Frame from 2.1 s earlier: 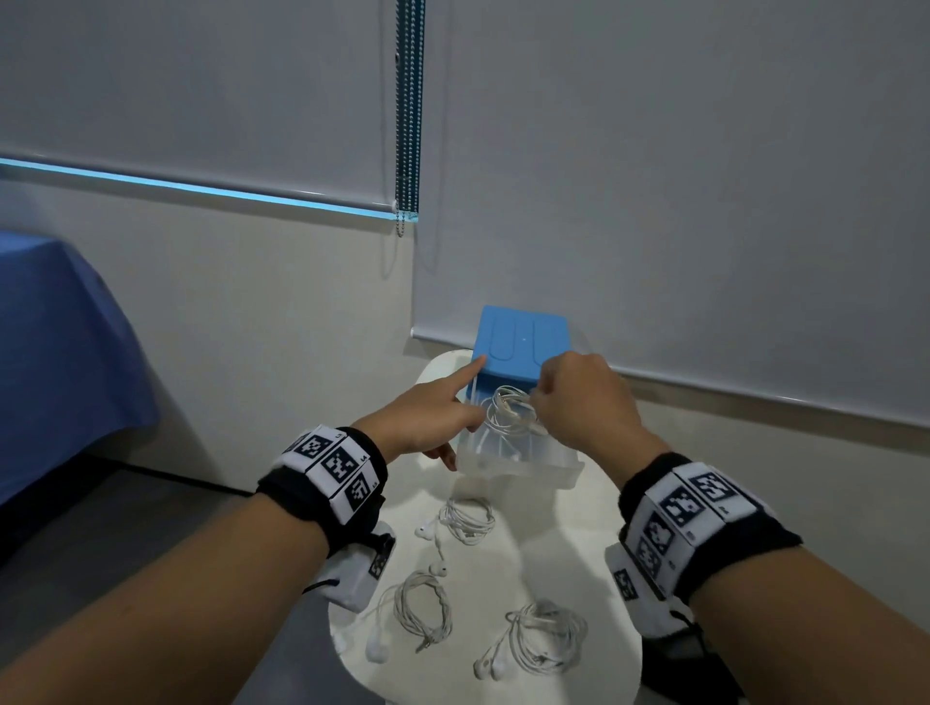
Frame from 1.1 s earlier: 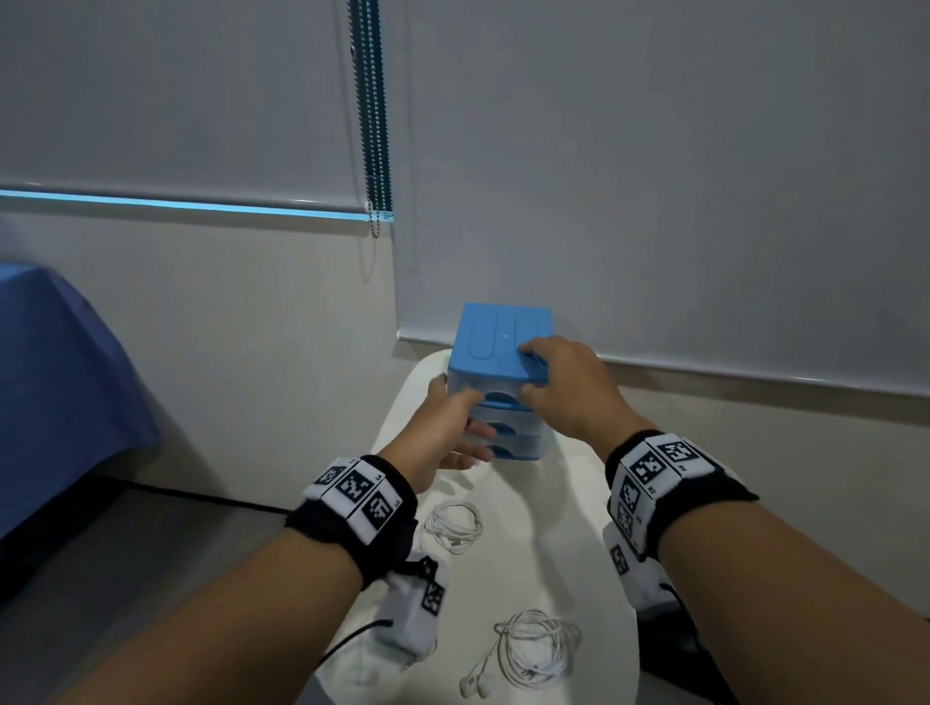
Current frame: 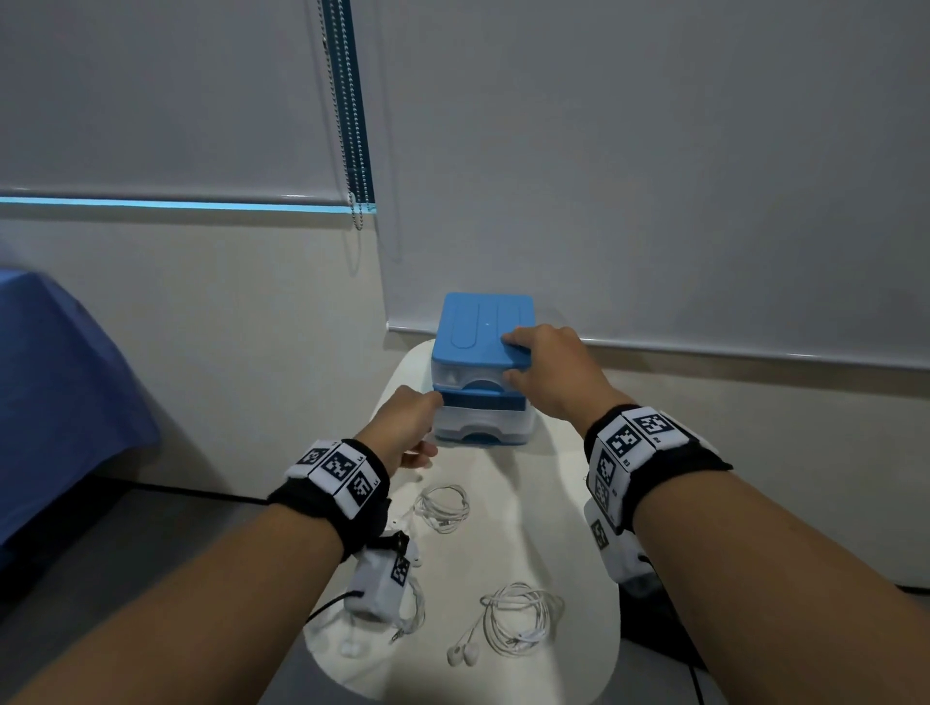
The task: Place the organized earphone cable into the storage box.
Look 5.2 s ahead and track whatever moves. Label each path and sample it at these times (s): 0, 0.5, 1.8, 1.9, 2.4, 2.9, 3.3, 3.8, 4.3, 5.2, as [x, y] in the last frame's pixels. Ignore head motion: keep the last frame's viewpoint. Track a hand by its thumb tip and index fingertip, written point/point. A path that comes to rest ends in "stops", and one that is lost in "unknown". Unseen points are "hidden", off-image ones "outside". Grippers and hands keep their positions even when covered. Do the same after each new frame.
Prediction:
coiled white earphones: [517, 619] [517, 619] [507, 612] [506, 608] [484, 415] [465, 420] [465, 427] [454, 416] [470, 419] hidden
clear plastic drawer: [482, 422] [481, 440] [474, 444] [475, 443] [467, 438] [458, 445] [455, 451] [450, 433] [471, 435] [466, 402]
left hand: [440, 396]/[434, 405] [440, 435]/[443, 342] [435, 440]/[441, 345] [435, 440]/[441, 345] [438, 441]/[441, 345] [439, 439]/[441, 343] [442, 441]/[442, 343] [441, 439]/[441, 342] [438, 406]/[443, 340] [435, 393]/[442, 346]
right hand: [510, 372]/[508, 335] [511, 375]/[511, 348] [530, 591]/[517, 587] [531, 588]/[521, 584] [505, 398]/[502, 396] [504, 408]/[496, 413] [478, 442]/[495, 448] [481, 414]/[488, 421] [480, 391]/[480, 369] [516, 391]/[497, 345]

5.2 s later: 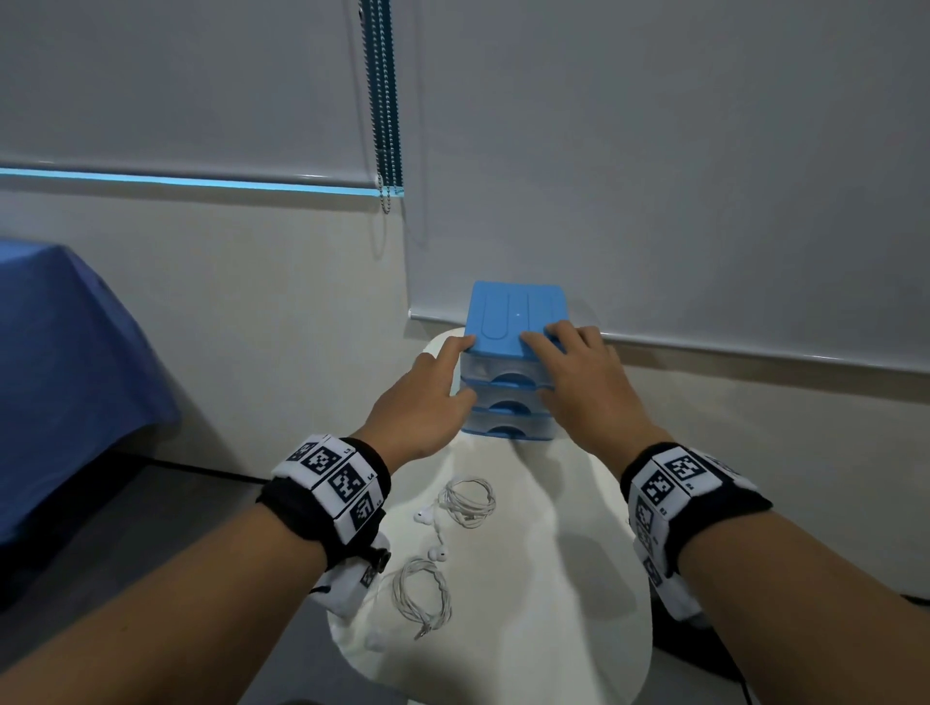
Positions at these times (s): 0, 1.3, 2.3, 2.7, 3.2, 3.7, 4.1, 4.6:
coiled white earphones: [466, 501] [466, 501] [440, 535] [478, 385] [504, 417] [524, 442] [497, 435] [497, 435]
clear plastic drawer: [507, 424] [512, 451] [506, 470] [506, 470] [506, 470] [506, 470] [520, 470] [497, 475]
left hand: [465, 384]/[473, 336] [472, 456]/[471, 460] [459, 525]/[452, 518] [477, 374]/[468, 379] [519, 434]/[518, 443] [504, 455]/[502, 454] [507, 483]/[504, 487] [455, 435]/[456, 442]
right hand: [546, 385]/[529, 337] [543, 380]/[530, 336] [539, 382]/[525, 338] [536, 386]/[523, 343] [535, 392]/[525, 338] [535, 389]/[528, 335] [538, 386]/[527, 333] [518, 395]/[505, 355]

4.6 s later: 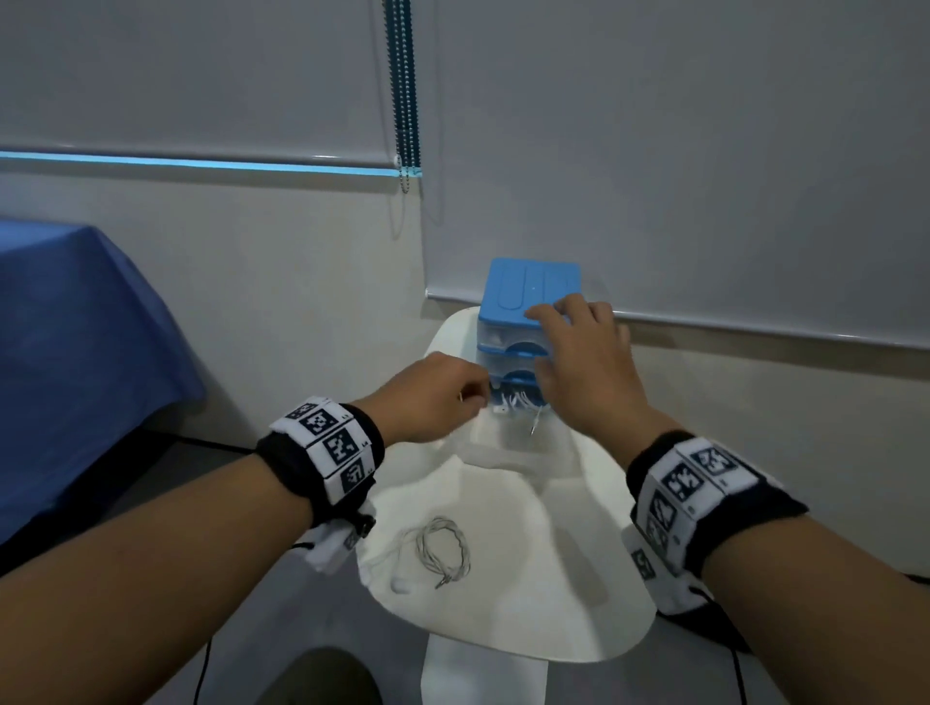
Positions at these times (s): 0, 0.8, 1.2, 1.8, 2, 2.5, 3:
coiled white earphones: [442, 551] [449, 540] [498, 376] [517, 430] [525, 411] [525, 411] hidden
clear plastic drawer: [516, 436] [514, 428] [515, 440] [521, 437] [519, 438] [519, 411] [524, 391]
left hand: [475, 402]/[477, 408] [475, 441]/[480, 393] [474, 440]/[480, 397] [477, 442]/[483, 392] [474, 435]/[483, 398] [511, 329]/[518, 298] [498, 334]/[516, 300]
right hand: [536, 363]/[524, 325] [463, 514]/[477, 505] [527, 356]/[531, 359] [542, 407]/[555, 413] [536, 406]/[570, 422] [543, 427]/[588, 350] [546, 379]/[578, 305]

